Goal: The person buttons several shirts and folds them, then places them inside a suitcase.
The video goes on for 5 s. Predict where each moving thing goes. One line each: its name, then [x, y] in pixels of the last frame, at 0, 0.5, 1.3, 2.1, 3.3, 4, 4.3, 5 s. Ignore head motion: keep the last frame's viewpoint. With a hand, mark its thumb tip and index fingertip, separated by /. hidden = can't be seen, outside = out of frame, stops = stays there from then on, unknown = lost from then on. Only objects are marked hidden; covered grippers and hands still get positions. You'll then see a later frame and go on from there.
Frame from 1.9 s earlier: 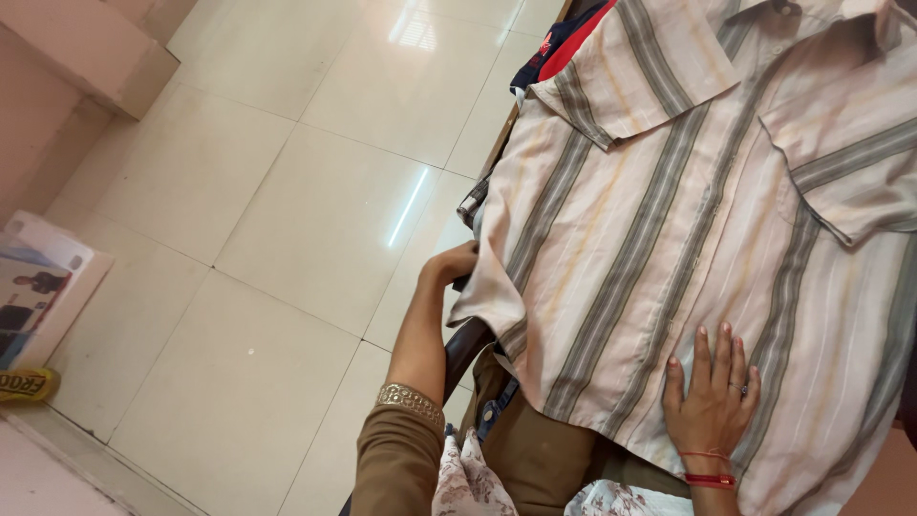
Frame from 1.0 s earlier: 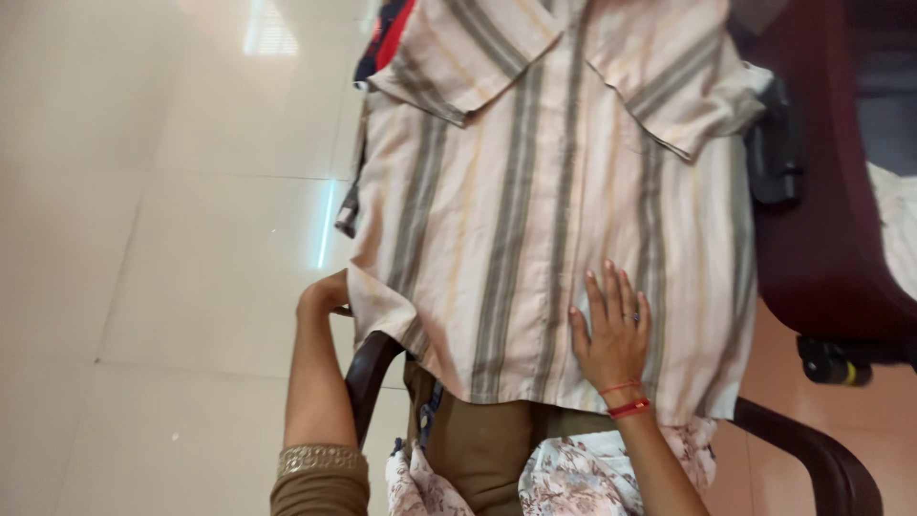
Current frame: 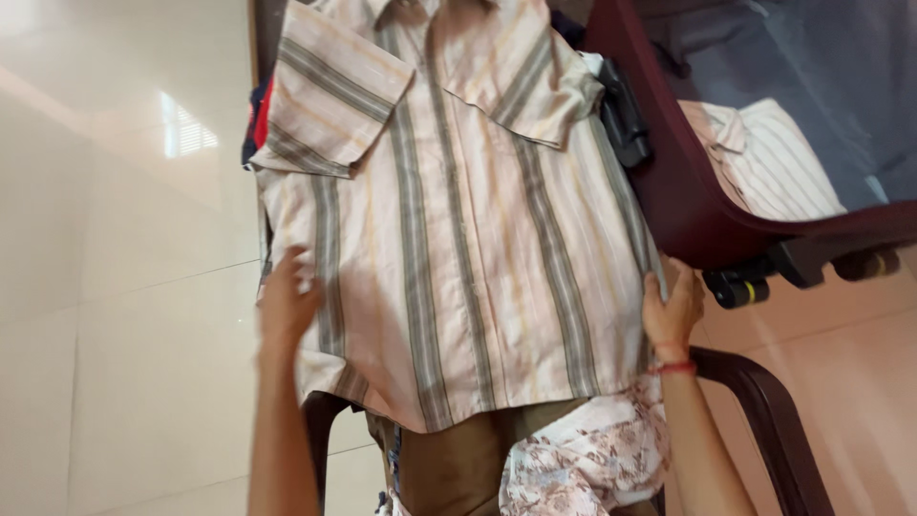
small white pinstriped shirt: [764, 161] [764, 161] [764, 161] [764, 161] [775, 114] [549, 198] [493, 285] [491, 279]
left hand: [313, 283]/[304, 252] [512, 257]/[489, 218] [508, 248]/[485, 214] [539, 249]/[534, 214] [542, 256]/[537, 217] [426, 250]/[460, 234] [427, 275]/[408, 254] [479, 248]/[475, 235]
right hand: [647, 276]/[664, 262] [653, 285]/[675, 266] [547, 238]/[574, 205] [567, 207]/[572, 197] [802, 123]/[822, 127] [632, 192]/[620, 174] [549, 292]/[560, 271] [492, 250]/[489, 243]

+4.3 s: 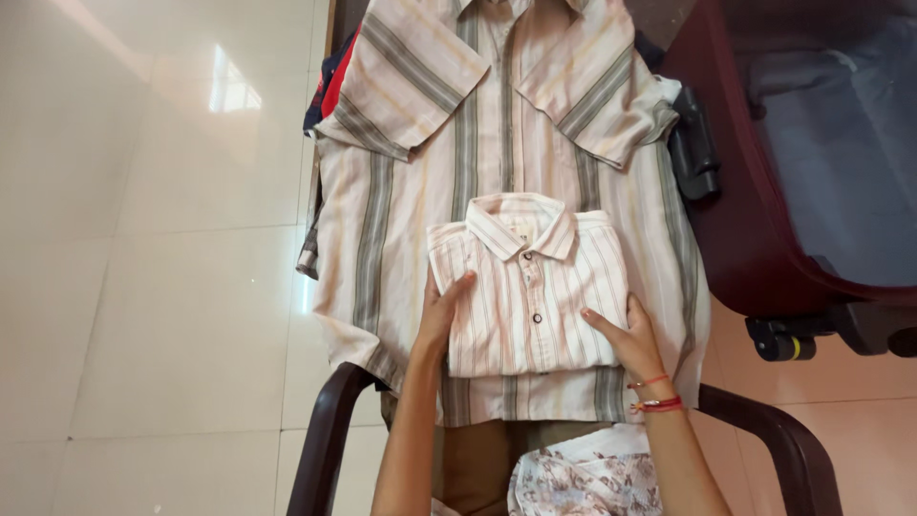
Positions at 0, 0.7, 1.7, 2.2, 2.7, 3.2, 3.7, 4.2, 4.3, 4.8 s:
left hand: [467, 274]/[450, 250] [525, 256]/[523, 242] [520, 248]/[508, 244] [518, 250]/[505, 244] [520, 250]/[505, 243] [519, 254]/[505, 247] stops
right hand: [585, 310]/[597, 290] [537, 260]/[534, 252] [527, 262]/[531, 252] stops

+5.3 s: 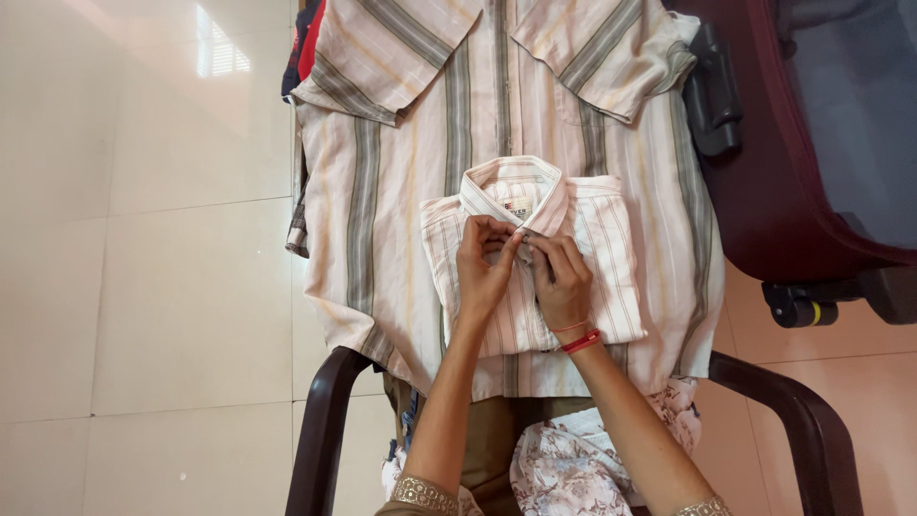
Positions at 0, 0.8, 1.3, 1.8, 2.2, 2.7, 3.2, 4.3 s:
left hand: [520, 233]/[501, 228] [520, 241]/[498, 232] [522, 247]/[505, 234] [523, 247]/[511, 234] [525, 251]/[514, 238] [527, 249]/[520, 236] [531, 237]/[531, 228] [548, 276]/[529, 245]
right hand: [531, 250]/[530, 240] [536, 251]/[530, 242] [535, 248]/[537, 245] [537, 248]/[548, 250] [537, 252]/[548, 252] [535, 263]/[542, 256] [537, 274]/[540, 254] [552, 296]/[553, 286]

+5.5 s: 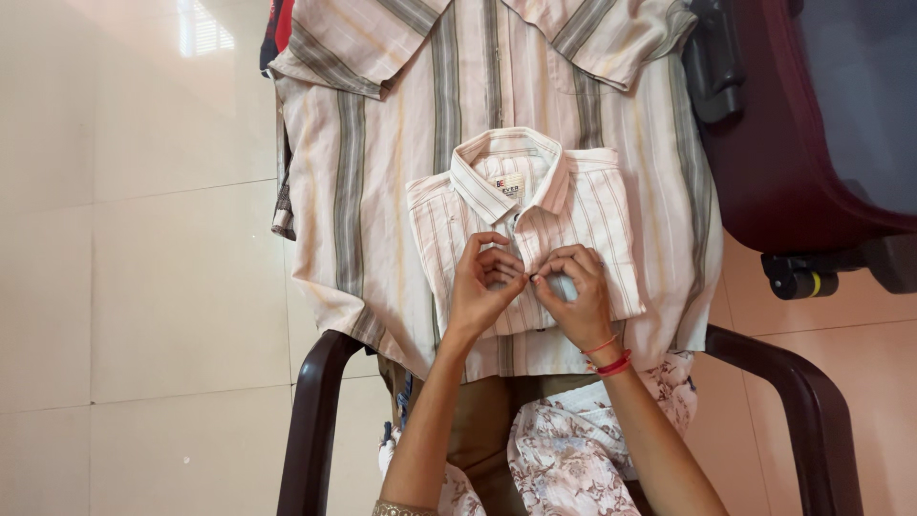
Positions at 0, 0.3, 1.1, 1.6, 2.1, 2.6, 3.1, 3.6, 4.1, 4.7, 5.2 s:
small white pinstriped shirt: [524, 241] [522, 242] [520, 257] [522, 255] [521, 259] [514, 258] [518, 258] [528, 291] [536, 342] [532, 336] [516, 91]
left hand: [526, 277]/[507, 243] [526, 276]/[508, 245] [530, 277]/[506, 253] [524, 277]/[498, 253] [521, 281]/[498, 259] [516, 276]/[501, 256] [457, 262]/[421, 243] [445, 293]/[422, 264] [466, 308]/[455, 291] [430, 292]/[415, 286] [434, 153]/[351, 102]
right hand: [537, 279]/[545, 276] [537, 279]/[544, 276] [542, 280]/[546, 276] [535, 280]/[542, 275] [532, 291]/[536, 279] [544, 290]/[546, 270] [610, 277]/[637, 255] [627, 307]/[645, 290] [593, 295]/[637, 239] [610, 298]/[617, 277] [645, 89]/[694, 30]

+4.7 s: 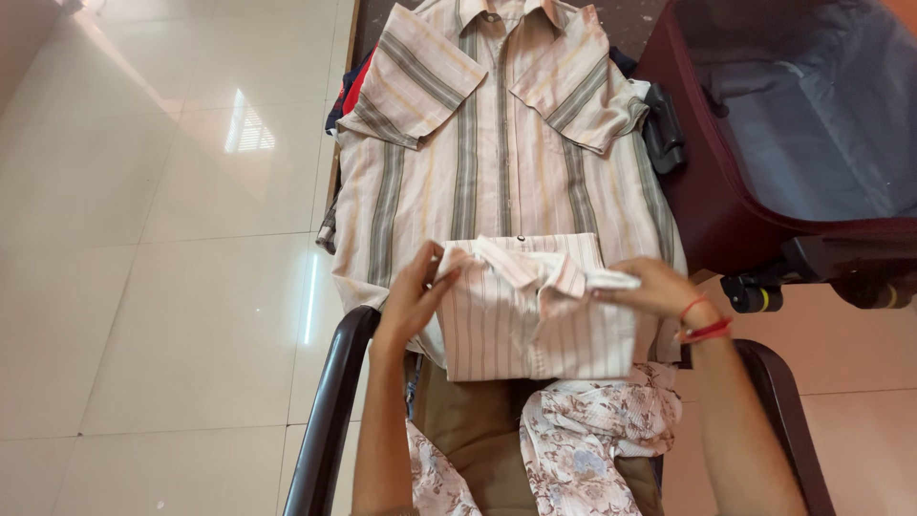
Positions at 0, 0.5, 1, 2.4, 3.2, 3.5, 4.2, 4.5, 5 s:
small white pinstriped shirt: [533, 307] [526, 131] [518, 151] [521, 184] [513, 241] [515, 252] stops
left hand: [454, 265]/[442, 261] [464, 170]/[406, 134] [470, 207]/[447, 210] [474, 227]/[462, 212] [459, 338]/[430, 312] [516, 343]/[506, 348] stops
right hand: [596, 296]/[601, 284] [618, 141]/[650, 107] [582, 217]/[598, 195] [584, 237]/[580, 228] [588, 377]/[616, 334] [527, 349]/[528, 341] stops

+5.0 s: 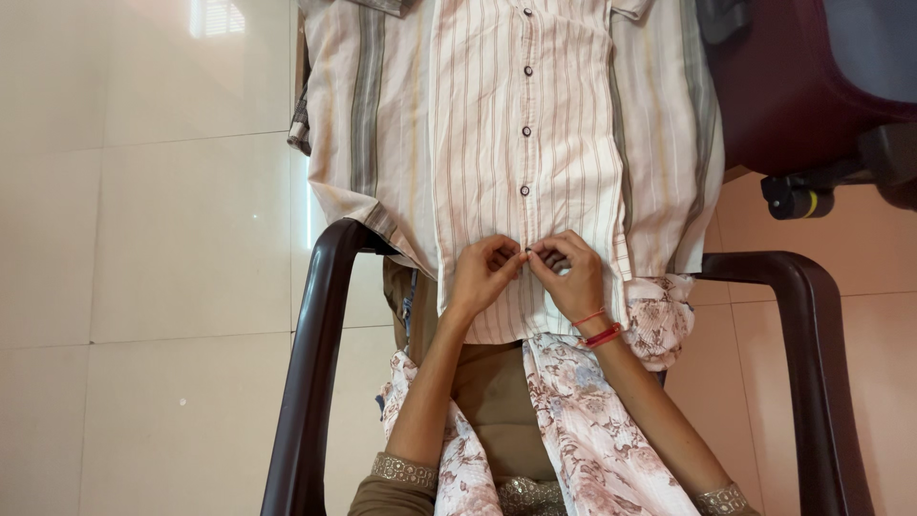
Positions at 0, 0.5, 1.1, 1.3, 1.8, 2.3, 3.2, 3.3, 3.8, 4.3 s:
left hand: [525, 256]/[520, 255] [524, 257]/[519, 257] [521, 256]/[516, 255] [521, 256]/[516, 256] [521, 255]/[518, 254] [521, 177]/[513, 174] [517, 184]/[514, 183] stops
right hand: [530, 255]/[534, 250] [530, 261]/[530, 251] [531, 262]/[527, 248] [530, 264]/[525, 250] [532, 263]/[527, 249] [531, 184]/[530, 172] [527, 188]/[533, 187] [526, 188]/[532, 188] [526, 199]/[526, 190] [521, 213]/[516, 193]

